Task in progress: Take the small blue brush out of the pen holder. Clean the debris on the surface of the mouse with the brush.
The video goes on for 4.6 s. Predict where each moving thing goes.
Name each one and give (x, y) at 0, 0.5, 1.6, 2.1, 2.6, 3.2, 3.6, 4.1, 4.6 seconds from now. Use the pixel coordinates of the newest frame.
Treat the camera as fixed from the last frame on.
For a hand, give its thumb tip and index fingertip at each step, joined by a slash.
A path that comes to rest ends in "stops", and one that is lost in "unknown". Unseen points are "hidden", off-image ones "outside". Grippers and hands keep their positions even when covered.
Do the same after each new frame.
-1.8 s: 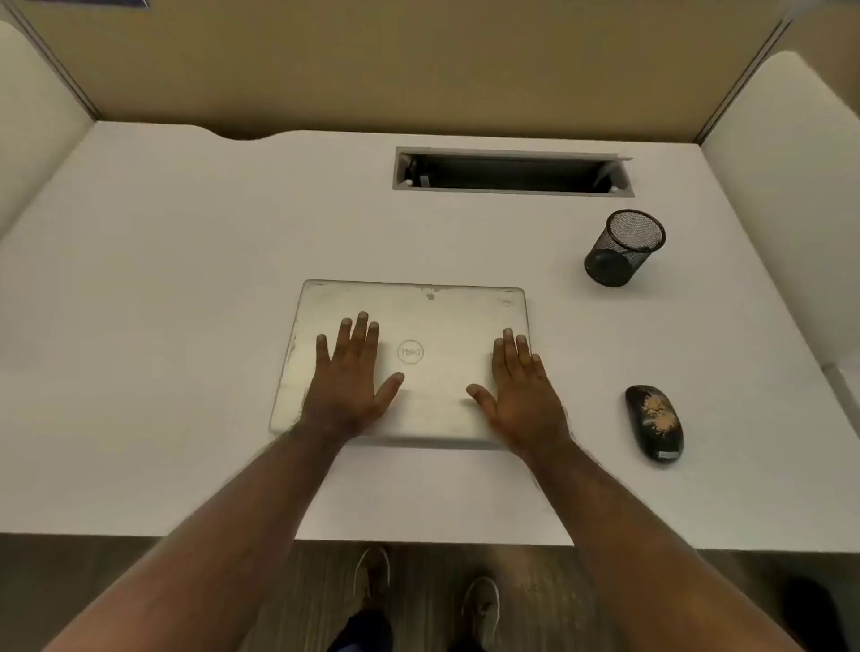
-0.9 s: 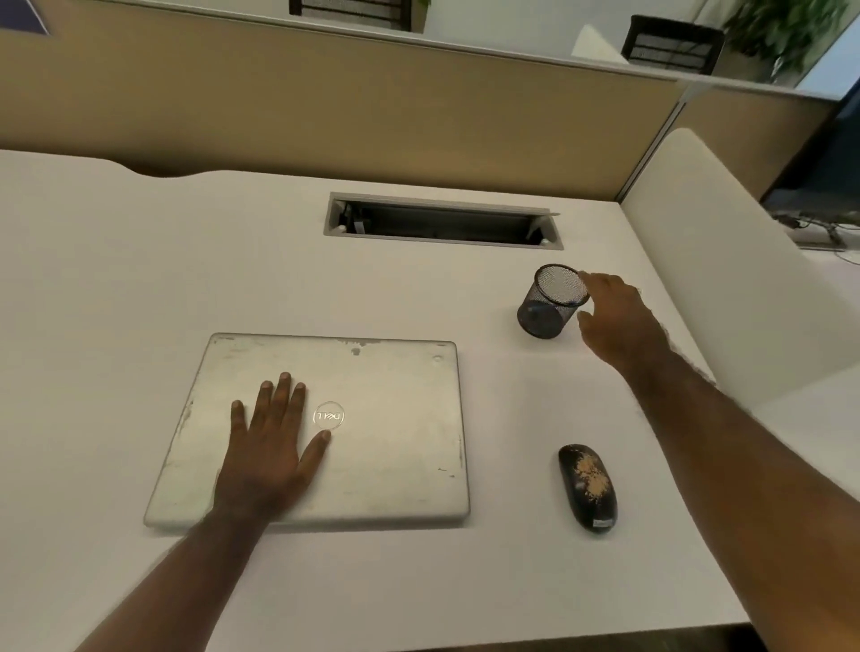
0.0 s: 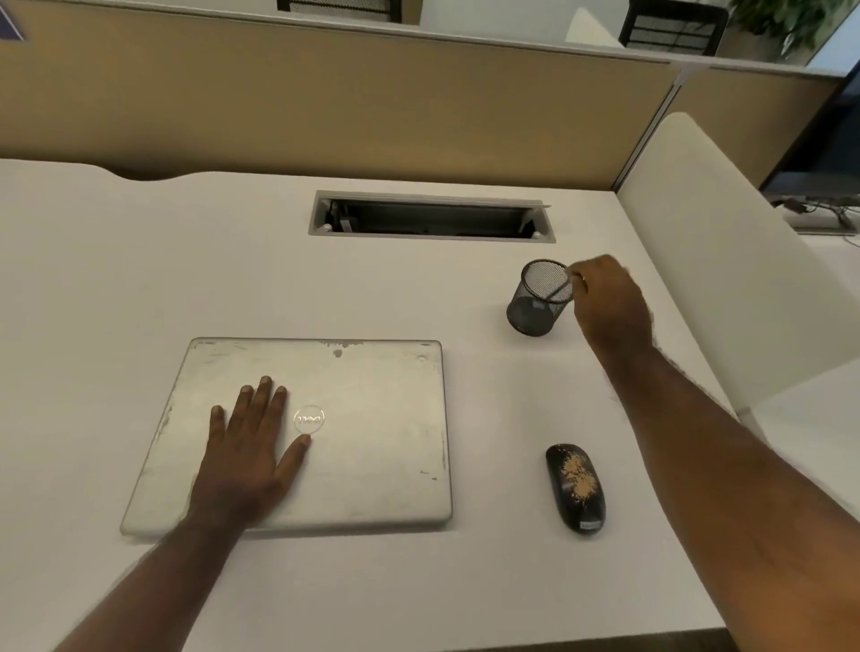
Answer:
small blue brush: (558, 289) (685, 385) (713, 528) (727, 547) (770, 640) outside outside outside outside
black computer mouse: (575, 488) (575, 488) (579, 487) (587, 500) (598, 612) outside outside outside outside
left hand: (301, 439)/(279, 393) (481, 468)/(446, 389) (591, 540)/(548, 434) (601, 551)/(559, 445) outside/(566, 526) outside outside outside outside
right hand: (583, 273)/(577, 272) (756, 400)/(746, 389) (787, 560)/(785, 549) (803, 583)/(796, 571) outside outside outside outside outside

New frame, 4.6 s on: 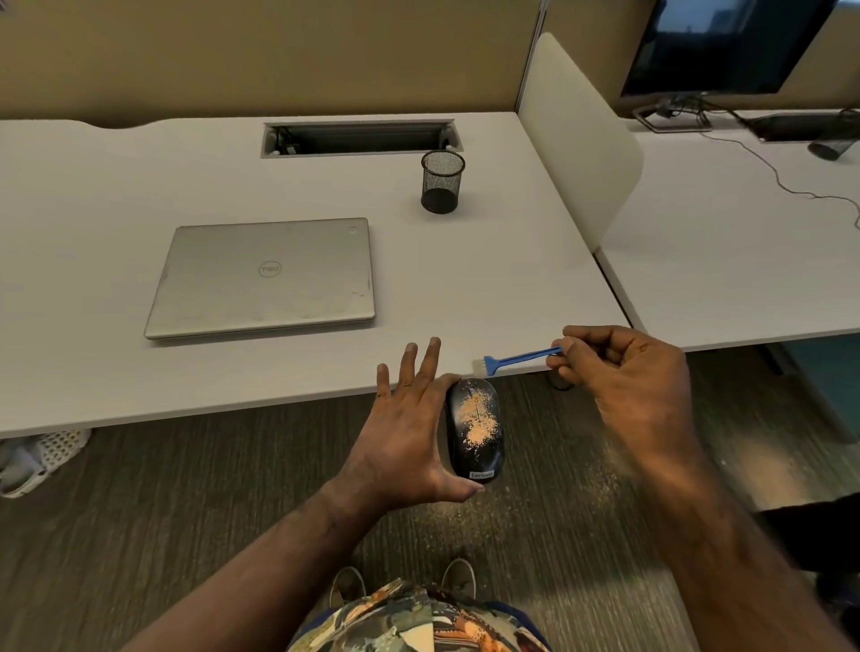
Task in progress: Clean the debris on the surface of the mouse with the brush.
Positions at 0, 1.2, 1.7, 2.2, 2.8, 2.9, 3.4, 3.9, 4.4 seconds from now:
small blue brush: (521, 358) (519, 356) (504, 370) (523, 359) (538, 359) (535, 355) (533, 356) (543, 362) (533, 357)
black computer mouse: (476, 429) (480, 426) (485, 431) (485, 428) (482, 418) (483, 417) (481, 412) stops
left hand: (486, 488)/(460, 368) (489, 485)/(467, 363) (492, 490)/(472, 366) (495, 489)/(475, 366) (492, 476)/(468, 355) (494, 475)/(469, 354) (494, 473)/(466, 350) (492, 468)/(463, 348) (491, 465)/(463, 345)
right hand: (566, 343)/(568, 332) (579, 339)/(555, 327) (562, 351)/(532, 341) (580, 341)/(553, 330) (595, 342)/(574, 329) (597, 343)/(576, 326) (590, 343)/(572, 330) (604, 347)/(581, 332) (593, 339)/(572, 325)

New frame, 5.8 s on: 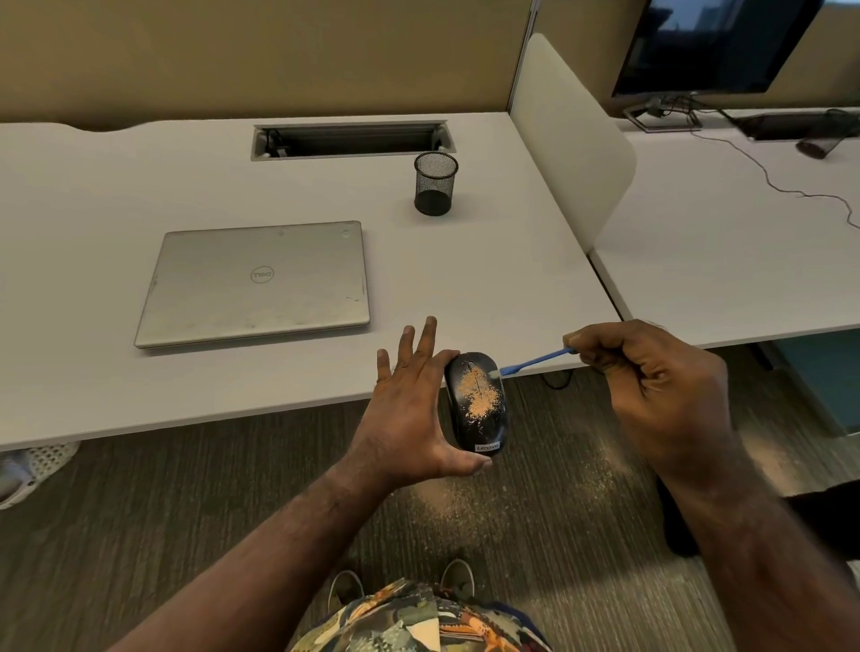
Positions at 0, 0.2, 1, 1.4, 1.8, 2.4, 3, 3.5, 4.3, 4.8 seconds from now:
small blue brush: (535, 360) (539, 374) (535, 379) (533, 378) (538, 381) (549, 388) (528, 414) (563, 388) (539, 355) (532, 357)
right hand: (597, 351)/(580, 335) (603, 358)/(581, 343) (602, 367)/(579, 356) (601, 368)/(580, 358) (607, 372)/(585, 360) (619, 377)/(594, 362) (580, 420)/(574, 392) (616, 401)/(615, 376) (603, 359)/(592, 343) (599, 349)/(577, 333)

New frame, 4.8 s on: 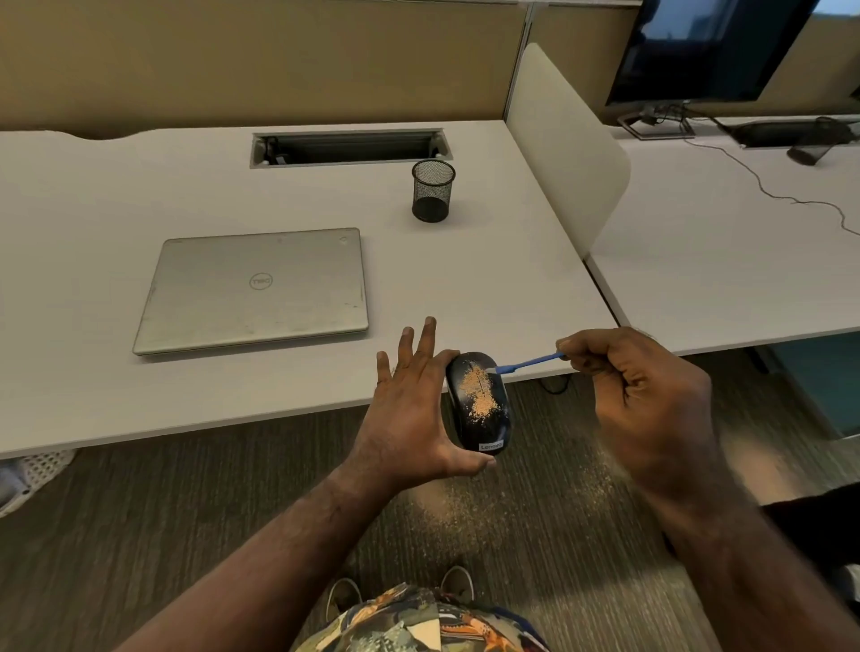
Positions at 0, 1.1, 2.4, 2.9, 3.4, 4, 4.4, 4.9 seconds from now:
small blue brush: (529, 363) (531, 365) (524, 359) (524, 360) (526, 371) (541, 386) (538, 384) (511, 409)
right hand: (595, 355)/(574, 338) (589, 351)/(571, 337) (586, 348)/(564, 336) (585, 349)/(562, 336) (590, 359)/(570, 348) (611, 369)/(583, 359) (610, 376)/(583, 364) (563, 416)/(558, 392)

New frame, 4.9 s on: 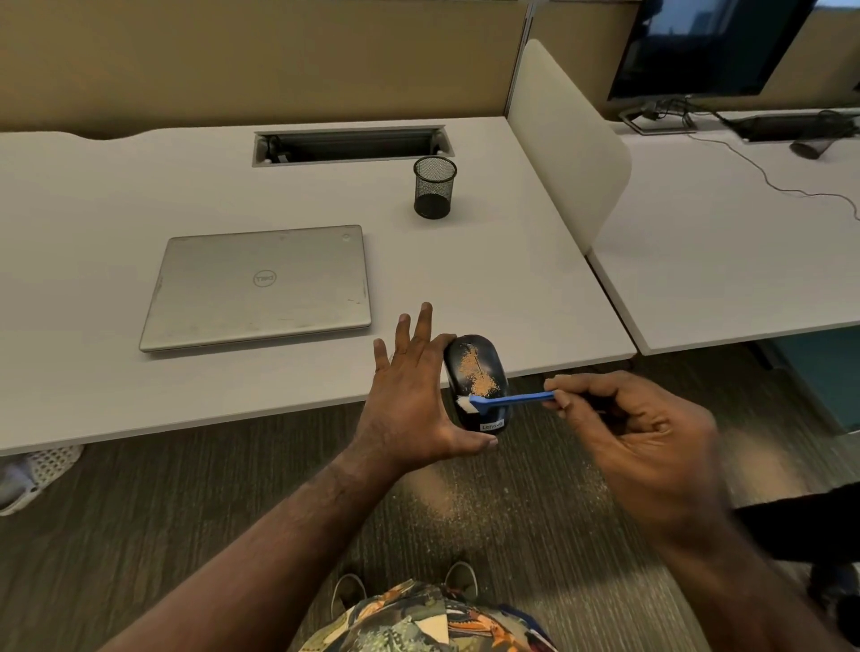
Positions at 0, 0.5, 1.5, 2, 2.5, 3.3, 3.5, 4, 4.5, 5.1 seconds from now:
small blue brush: (513, 399) (537, 393) (543, 393) (537, 389) (537, 396) (529, 384) (544, 378) (537, 361) (547, 366) (536, 369)
right hand: (565, 406)/(559, 382) (587, 400)/(588, 373) (615, 391)/(587, 376) (612, 386)/(584, 375) (605, 388)/(582, 377) (574, 389)/(577, 358) (590, 381)/(593, 352) (594, 366)/(586, 350) (619, 371)/(599, 360) (611, 371)/(588, 362)

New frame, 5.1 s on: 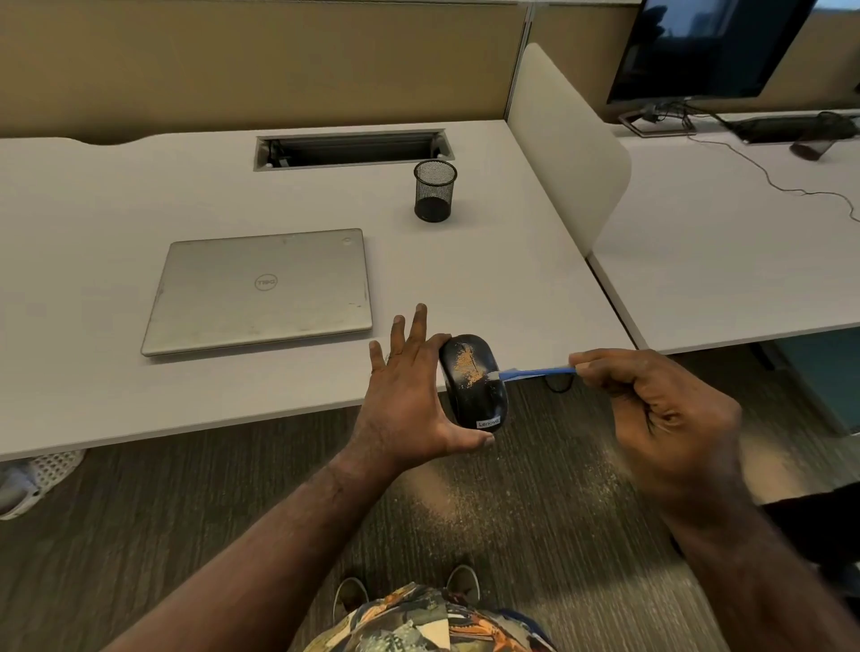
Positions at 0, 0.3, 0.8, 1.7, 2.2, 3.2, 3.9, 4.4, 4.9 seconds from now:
small blue brush: (536, 372) (542, 395) (508, 392) (550, 351) (515, 365) (537, 336) (546, 343) (549, 373) (495, 371)
right hand: (611, 375)/(588, 366) (610, 393)/(587, 383) (562, 395)/(558, 365) (592, 359)/(596, 333) (563, 359)/(563, 337) (587, 345)/(584, 321) (617, 352)/(601, 330) (618, 372)/(601, 348) (540, 368)/(540, 342)

